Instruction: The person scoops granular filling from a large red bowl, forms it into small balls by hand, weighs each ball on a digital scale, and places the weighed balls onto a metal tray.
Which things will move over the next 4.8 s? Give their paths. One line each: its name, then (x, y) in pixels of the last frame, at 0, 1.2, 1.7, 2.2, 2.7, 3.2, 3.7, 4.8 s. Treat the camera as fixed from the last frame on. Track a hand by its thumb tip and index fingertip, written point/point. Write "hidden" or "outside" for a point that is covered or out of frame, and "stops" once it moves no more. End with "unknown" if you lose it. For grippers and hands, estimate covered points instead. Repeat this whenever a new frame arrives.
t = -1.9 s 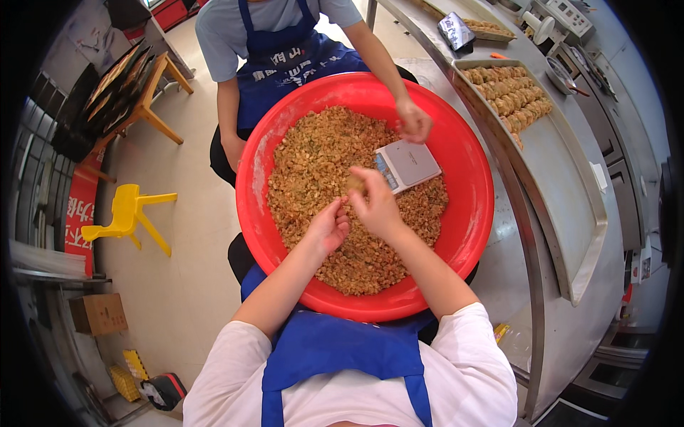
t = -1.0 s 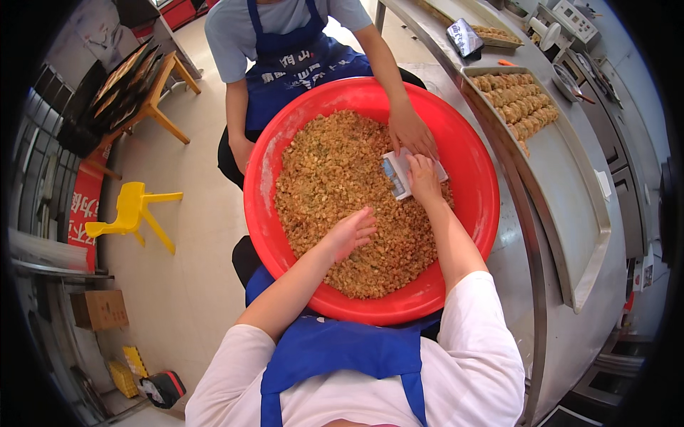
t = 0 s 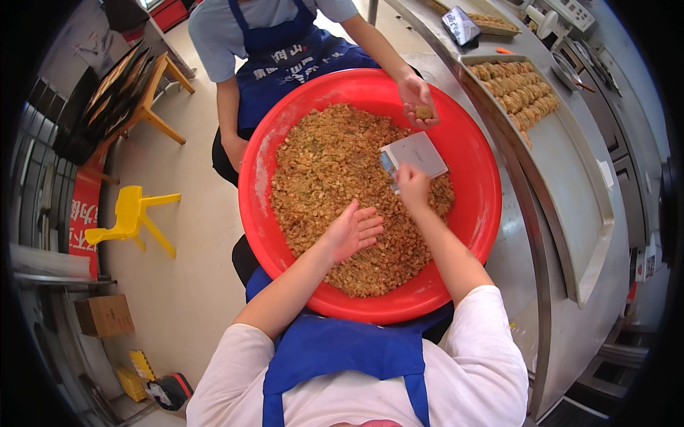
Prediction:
ball of nut filling: hidden (422, 161) (492, 111) (515, 127) (534, 142) stops
ball of nut filling: hidden hidden hidden hidden hidden (365, 217) (347, 218) (339, 216)
left hand: (356, 200)/(378, 211) (382, 256)/(384, 249) (379, 263)/(382, 254) (386, 244)/(388, 236) (372, 214)/(379, 211) (337, 203)/(349, 205) (334, 198)/(351, 200) (325, 192)/(345, 196)
right hand: (401, 165)/(399, 172) (426, 164)/(430, 156) (488, 124)/(495, 104) (506, 130)/(523, 111) (371, 242)/(384, 225) (356, 224)/(364, 217) (349, 200)/(346, 194) (349, 198)/(351, 192)

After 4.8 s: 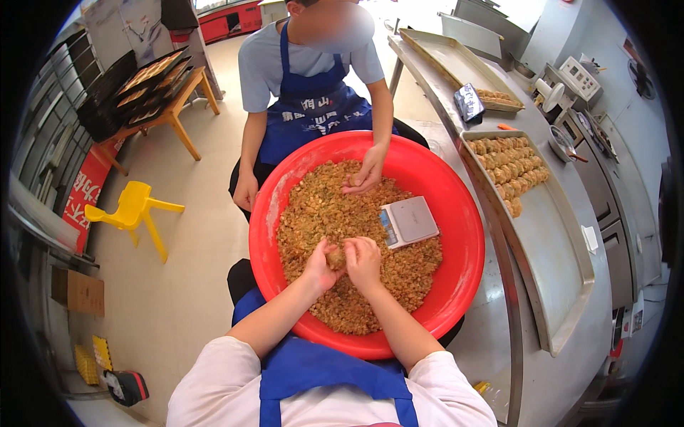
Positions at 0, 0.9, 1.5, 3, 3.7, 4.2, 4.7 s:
left hand: (327, 236)/(344, 243) (323, 229)/(337, 243) (323, 231)/(338, 241) (328, 228)/(336, 239) (328, 233)/(331, 238) stops
right hand: (348, 244)/(350, 239) (348, 244)/(350, 238) (335, 253)/(336, 246) (349, 242)/(348, 238) (359, 238)/(352, 234) (354, 239)/(350, 244) (355, 241)/(355, 243)

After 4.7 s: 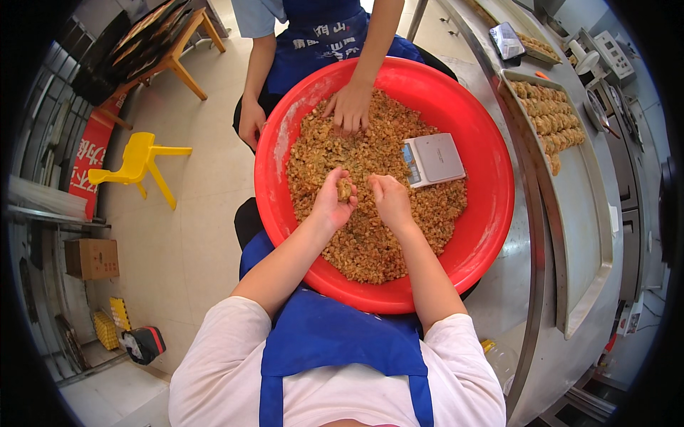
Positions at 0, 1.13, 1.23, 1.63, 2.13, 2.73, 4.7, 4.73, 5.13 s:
ball of nut filling: (344, 189) hidden hidden (436, 161) stops
left hand: (338, 167)/(343, 173) (348, 171)/(388, 189) (366, 179)/(386, 200) (372, 256)/(374, 239) (373, 245)/(374, 241) (385, 210)/(383, 208) (396, 226)/(398, 212) (400, 239)/(401, 216) (372, 270)/(374, 265)
right hand: (373, 177)/(373, 180) (357, 178)/(362, 185) (395, 153)/(397, 165) (378, 193)/(381, 187) (374, 197)/(377, 193) (422, 157)/(429, 146) (433, 153)/(436, 151) (434, 156)/(439, 152) (449, 164)/(449, 163)

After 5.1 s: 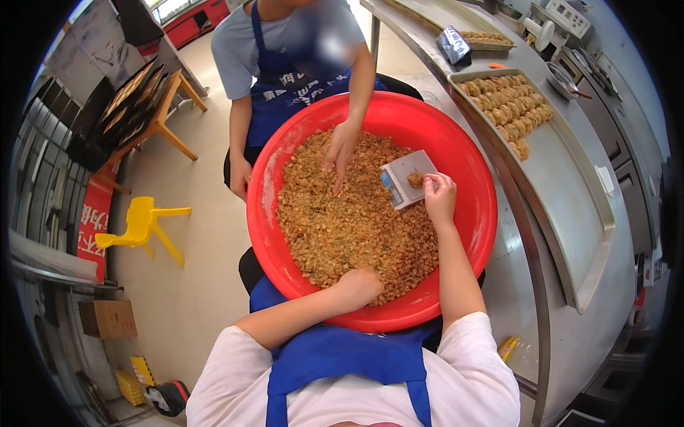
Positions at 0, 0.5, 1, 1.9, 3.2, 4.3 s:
ball of nut filling: (416, 179) (416, 179) (396, 179) (368, 208) hidden (414, 177)
left hand: (373, 294)/(375, 289) (376, 261)/(379, 254) (368, 227)/(373, 228) (347, 215)/(358, 217) (383, 235)/(388, 235) (371, 260)/(374, 248)
right hand: (428, 179)/(428, 178) (429, 177)/(433, 172) (394, 184)/(396, 171) (363, 205)/(364, 197) (408, 174)/(415, 170) (413, 183)/(417, 170)

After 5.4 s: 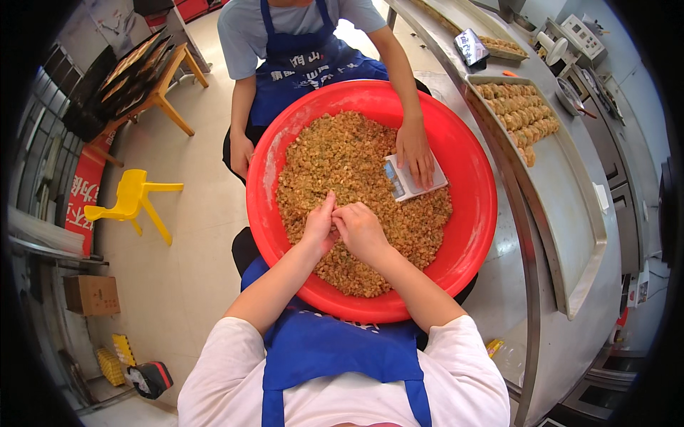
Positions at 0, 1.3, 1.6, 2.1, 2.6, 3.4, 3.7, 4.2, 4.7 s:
ball of nut filling: hidden hidden hidden hidden (359, 220) (346, 223) (340, 225) (330, 209) (334, 216)
left hand: (328, 193)/(334, 209) (339, 192)/(372, 207) (338, 196)/(362, 206) (331, 196)/(342, 196) (339, 197)/(349, 199) (323, 195)/(349, 199) (323, 198)/(348, 207) (324, 190)/(353, 196) (321, 194)/(342, 198)
right hand: (336, 221)/(336, 214) (552, 115)/(551, 117) (544, 121)/(539, 130) (356, 216)/(371, 204) (355, 224)/(367, 218) (333, 212)/(328, 195) (349, 202)/(347, 197) (332, 208)/(336, 200) (340, 204)/(341, 195)

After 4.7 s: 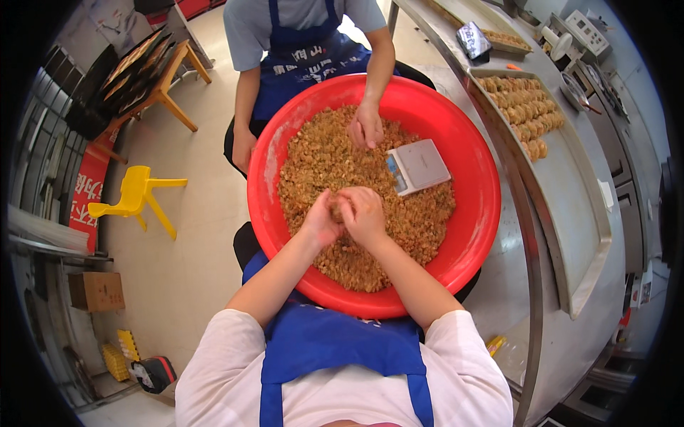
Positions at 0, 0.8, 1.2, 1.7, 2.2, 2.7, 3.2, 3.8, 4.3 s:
ball of nut filling: (338, 210) (338, 209) (347, 200) hidden hidden hidden (423, 169) (423, 169) (413, 170)
left hand: (326, 188)/(347, 193) (331, 186)/(337, 198) (338, 185)/(374, 205) (327, 183)/(335, 198) (333, 185)/(368, 198) (335, 187)/(371, 204) (369, 249)/(376, 227) (369, 243)/(371, 240) (357, 198)/(366, 200)
right hand: (344, 199)/(345, 189) (347, 200)/(346, 198) (353, 194)/(357, 199) (333, 213)/(333, 207) (345, 204)/(346, 202) (356, 194)/(357, 196) (434, 158)/(435, 153) (450, 168)/(449, 168) (407, 173)/(411, 163)

